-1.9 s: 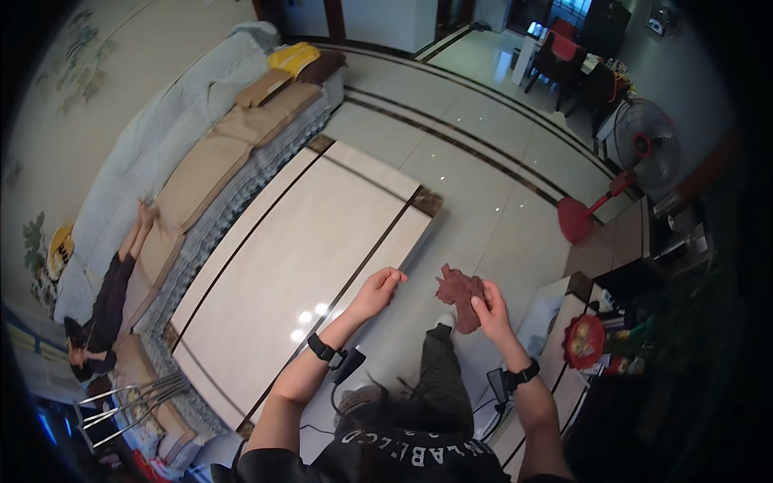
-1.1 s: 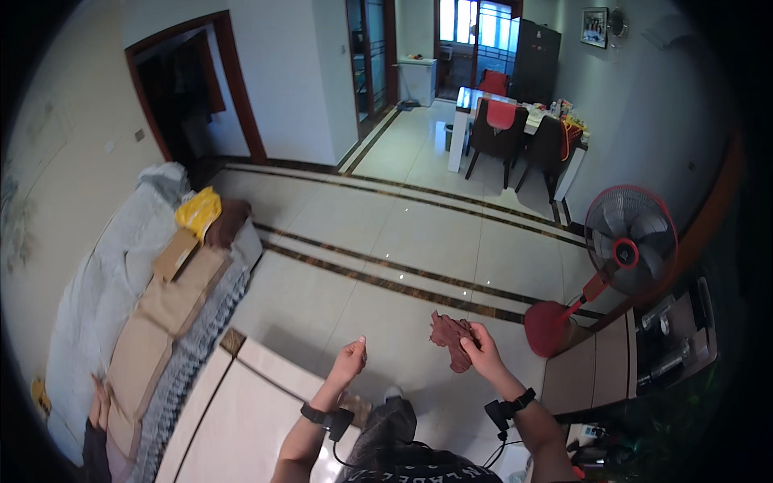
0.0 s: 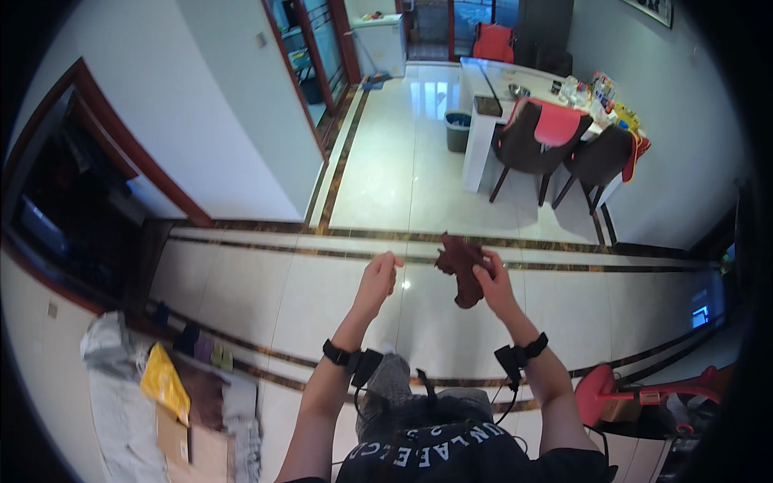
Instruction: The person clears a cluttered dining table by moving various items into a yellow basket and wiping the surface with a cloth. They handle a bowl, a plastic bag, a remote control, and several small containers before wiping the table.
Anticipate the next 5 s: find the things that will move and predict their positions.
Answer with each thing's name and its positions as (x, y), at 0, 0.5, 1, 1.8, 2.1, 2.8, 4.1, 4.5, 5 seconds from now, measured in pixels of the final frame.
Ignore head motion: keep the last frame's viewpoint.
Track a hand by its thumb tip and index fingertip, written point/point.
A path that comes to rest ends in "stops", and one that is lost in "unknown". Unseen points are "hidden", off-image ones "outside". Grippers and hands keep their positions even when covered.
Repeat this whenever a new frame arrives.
dark red cloth: (461, 267) (452, 158) (437, 110) (447, 101) (448, 108) (448, 75) (491, 92) stops
patterned bowl of sauce: hidden (508, 73) (508, 73) (508, 73) (508, 73) (508, 73) (509, 84) (509, 85) (457, 82)
steel bowl: (518, 92) (518, 92) (518, 92) (518, 92) (518, 92) (518, 92) (521, 109) (507, 88) (424, 75)
left hand: (391, 253)/(401, 268) (392, 131)/(397, 139) (392, 87)/(393, 87) (450, 110)/(450, 113) (457, 121)/(457, 127) (440, 79)/(444, 85) (503, 85)/(506, 90) (505, 82)/(508, 87) (461, 79)/(462, 87)
right hand: (474, 265)/(475, 251) (459, 154)/(463, 150) (442, 106)/(446, 107) (445, 101)/(452, 103) (446, 108)/(453, 111) (444, 74)/(453, 77) (514, 121)/(522, 127) (500, 98)/(508, 105) (411, 82)/(408, 90)

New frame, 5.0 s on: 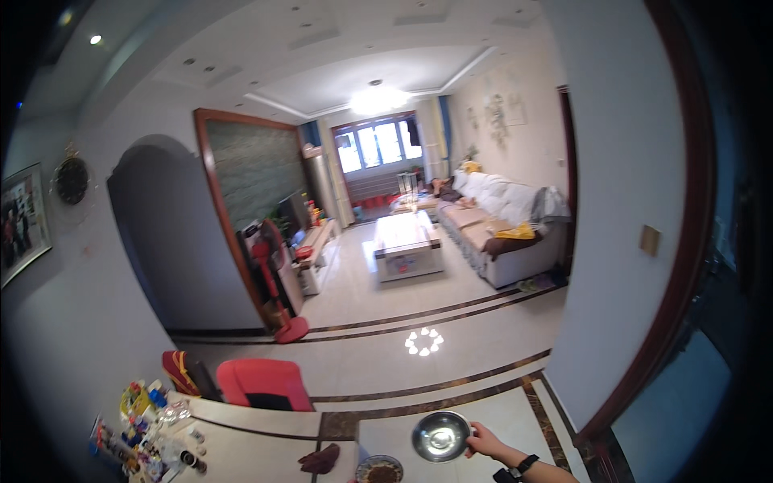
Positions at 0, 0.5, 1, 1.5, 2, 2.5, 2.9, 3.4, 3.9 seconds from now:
patterned bowl of sauce: (379, 472) (564, 432) (686, 389) hidden hidden hidden hidden hidden hidden
steel bowl: (441, 436) (630, 422) hidden hidden hidden hidden hidden hidden hidden
left hand: (369, 477)/(371, 476) (546, 439)/(543, 437) (674, 395)/(670, 396) (709, 369)/(707, 372) unknown
right hand: (465, 440)/(465, 425) (639, 440)/(641, 426) unknown

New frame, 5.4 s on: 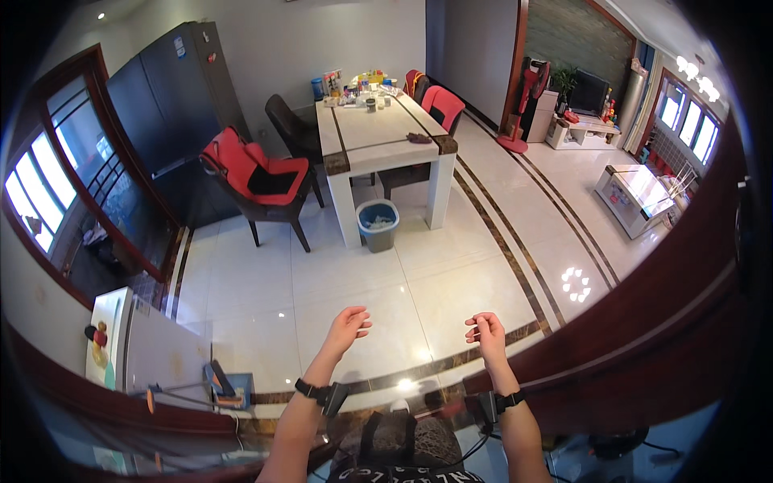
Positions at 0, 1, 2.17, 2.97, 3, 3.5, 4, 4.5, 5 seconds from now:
blue and white wrapper: hidden hidden hidden hidden hidden (389, 77) (385, 97) (388, 77) (383, 84)
left hand: (362, 313)/(364, 309) (395, 158)/(394, 156) (453, 88)/(451, 89) (417, 81)/(411, 84) (414, 81)/(408, 84) (398, 80)/(393, 83) (395, 93)/(390, 92) stops
right hand: (479, 317)/(474, 318) (467, 156)/(462, 161) (499, 94)/(497, 97) (434, 66)/(433, 68) (430, 65)/(428, 67) (396, 75)/(395, 77) (389, 96)/(389, 98) (393, 76)/(392, 76) (387, 83)/(386, 84)

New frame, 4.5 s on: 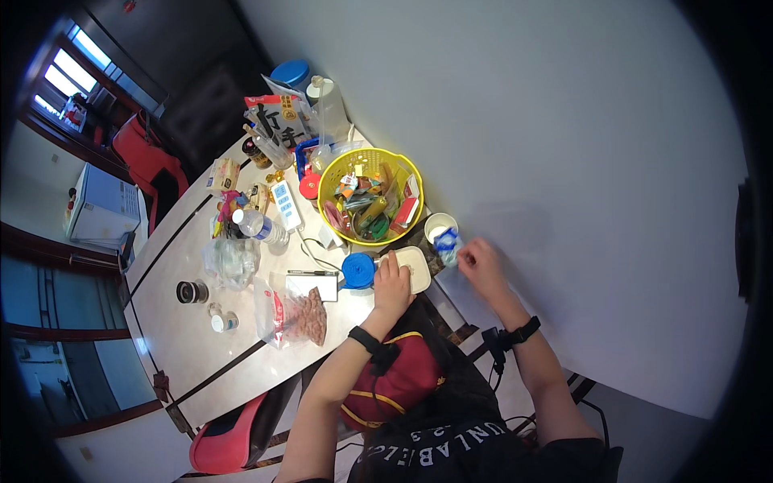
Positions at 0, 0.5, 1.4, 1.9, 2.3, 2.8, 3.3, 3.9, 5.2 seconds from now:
blue and white wrapper: (446, 244) (434, 231) (434, 230) hidden hidden hidden hidden hidden hidden
blue lidded jar: (358, 270) (358, 270) (357, 276) (417, 254) (410, 255) stops
left hand: (411, 295)/(405, 269) (423, 284)/(410, 257) (362, 291)/(345, 260) (412, 277)/(409, 239) (329, 287)/(313, 276) (331, 301)/(316, 288) (314, 295)/(293, 287) (308, 284)/(297, 284) (388, 210)/(386, 192)
right hand: (461, 259)/(463, 255) (439, 243)/(437, 240) (418, 286)/(405, 276) (420, 281)/(412, 241) (421, 272)/(413, 246) (367, 265)/(370, 262) (359, 280)/(358, 278) (350, 302)/(352, 281) (392, 184)/(398, 174)

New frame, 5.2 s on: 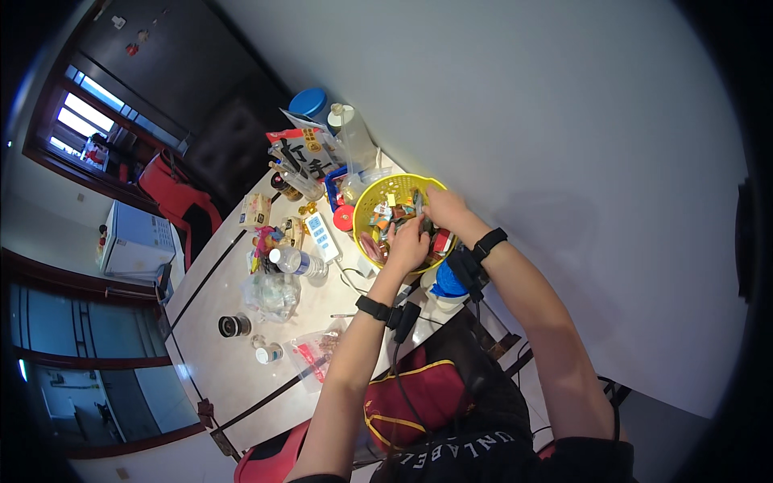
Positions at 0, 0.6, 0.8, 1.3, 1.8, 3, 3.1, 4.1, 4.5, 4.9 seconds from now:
clear water bottle: (297, 263) (297, 263) (297, 263) (297, 263) (297, 276) (306, 289) (306, 289) (307, 288) (303, 287) (311, 215)
blue plastic tray: (339, 187) (339, 187) (339, 187) (339, 187) (339, 187) (356, 175) stops
red lidded jar: (345, 220) (345, 220) (345, 220) (345, 220) (345, 220) (345, 220) (345, 220) (322, 203) (322, 199) (320, 197)
white power strip: (322, 237) (322, 237) (322, 237) (322, 237) (336, 243) (327, 254) stops
left hand: (424, 235)/(420, 216) (381, 281)/(376, 267) (338, 325)/(334, 318) (320, 287)/(301, 282) (320, 278)/(296, 268) (327, 292)/(302, 282) (326, 292)/(302, 281) (325, 292)/(301, 282) (322, 291)/(298, 281) (326, 228)/(299, 207)
right hand: (426, 208)/(430, 196) (421, 224)/(418, 217) (376, 290)/(375, 284) (339, 268)/(330, 259) (364, 277)/(350, 267) (344, 208)/(364, 200) (339, 205)/(364, 197) (331, 206)/(325, 186) (323, 203)/(325, 181) (321, 168)/(329, 156)

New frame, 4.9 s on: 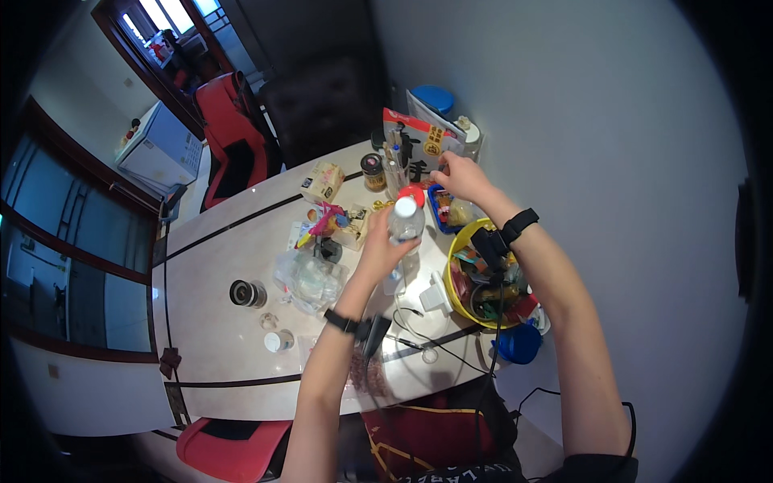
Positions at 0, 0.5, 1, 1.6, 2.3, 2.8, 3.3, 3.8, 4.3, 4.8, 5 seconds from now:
clear water bottle: (406, 221) (426, 217) (426, 217) (426, 217) (426, 217) (426, 217) (426, 217) (426, 217) hidden hidden hidden
white power strip: (393, 258) (396, 250) (381, 277) (380, 275) (398, 262) (398, 262) (398, 262) (398, 262) (398, 262) hidden hidden
black pen: (406, 343) (406, 343) (406, 343) (406, 343) (406, 343) (389, 336) (392, 345) outside outside hidden hidden
clear zip bag of nuts: (362, 374) (362, 374) (362, 374) (362, 374) (362, 374) (362, 374) (348, 373) outside hidden hidden hidden
left hand: (415, 241)/(394, 205) (410, 254)/(388, 231) (401, 303)/(375, 294) (405, 302)/(378, 292) (404, 299)/(377, 291) (315, 375)/(296, 374) (332, 365)/(312, 362) (298, 476)/(292, 474) outside outside unknown
right hand: (433, 175)/(443, 166) (442, 241)/(445, 227) (439, 301)/(430, 282) (441, 300)/(435, 284) (428, 326)/(418, 306) (413, 341)/(415, 332) (405, 348)/(408, 332) (321, 443)/(304, 435) outside outside outside

